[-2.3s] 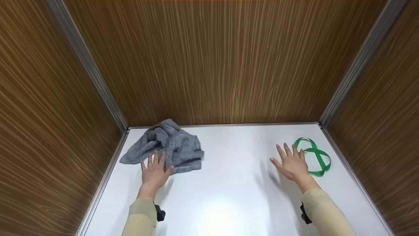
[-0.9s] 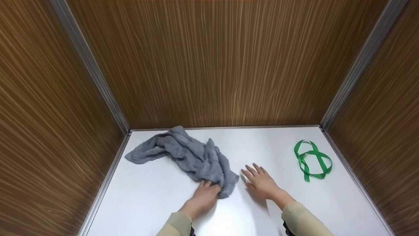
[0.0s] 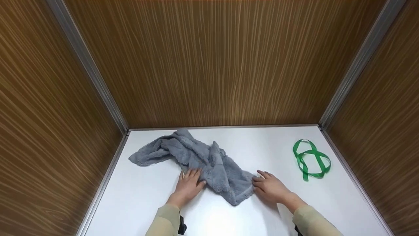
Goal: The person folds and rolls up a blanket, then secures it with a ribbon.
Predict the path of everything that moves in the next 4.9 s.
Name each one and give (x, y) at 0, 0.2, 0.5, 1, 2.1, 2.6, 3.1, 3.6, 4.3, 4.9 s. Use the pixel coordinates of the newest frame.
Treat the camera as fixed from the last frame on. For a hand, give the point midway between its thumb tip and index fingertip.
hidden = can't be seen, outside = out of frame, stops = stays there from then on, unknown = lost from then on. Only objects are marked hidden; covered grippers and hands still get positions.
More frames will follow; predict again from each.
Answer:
gray checkered blanket: (200, 162) (201, 163) (205, 165) (211, 169) (218, 170) (220, 170) (222, 171) stops
left hand: (206, 173) (207, 180) (214, 184) (230, 189) (180, 169) (182, 173) (175, 175) (171, 164) (168, 165) (167, 178)
right hand: (256, 182) (261, 181) (270, 176) (256, 166) (277, 169) (275, 165) (266, 165) (271, 165) (280, 159) (276, 165)

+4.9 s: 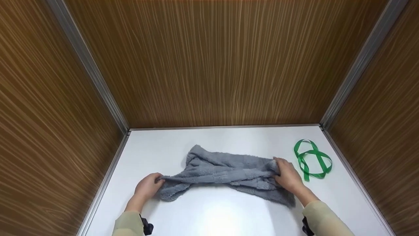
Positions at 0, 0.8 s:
left hand: (168, 178) (163, 189)
right hand: (277, 165) (290, 156)

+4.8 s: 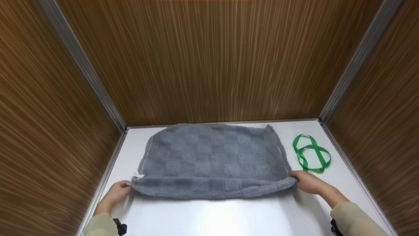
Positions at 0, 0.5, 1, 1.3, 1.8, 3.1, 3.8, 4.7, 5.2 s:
left hand: (136, 186) (136, 196) (135, 201) (136, 201) (137, 201) (148, 198) (157, 190) unknown
right hand: (295, 180) (288, 192) (300, 200) (300, 203) (293, 196) (286, 193) (278, 186) unknown

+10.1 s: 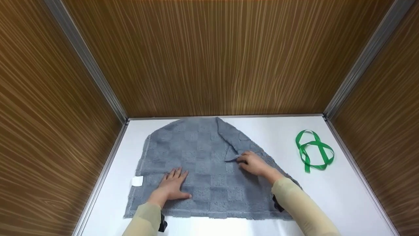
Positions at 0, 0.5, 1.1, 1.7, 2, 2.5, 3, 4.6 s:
right hand: (242, 160) (276, 127) (269, 154) (273, 156) (263, 164) (259, 175) (259, 174) unknown

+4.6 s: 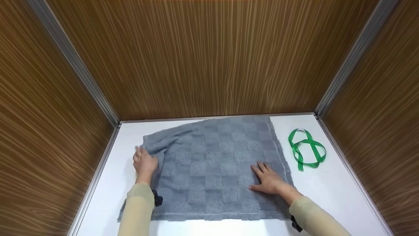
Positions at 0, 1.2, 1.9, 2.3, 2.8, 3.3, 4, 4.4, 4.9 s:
left hand: (153, 151) (155, 166) (161, 163) (166, 167) (167, 179) (167, 180) unknown

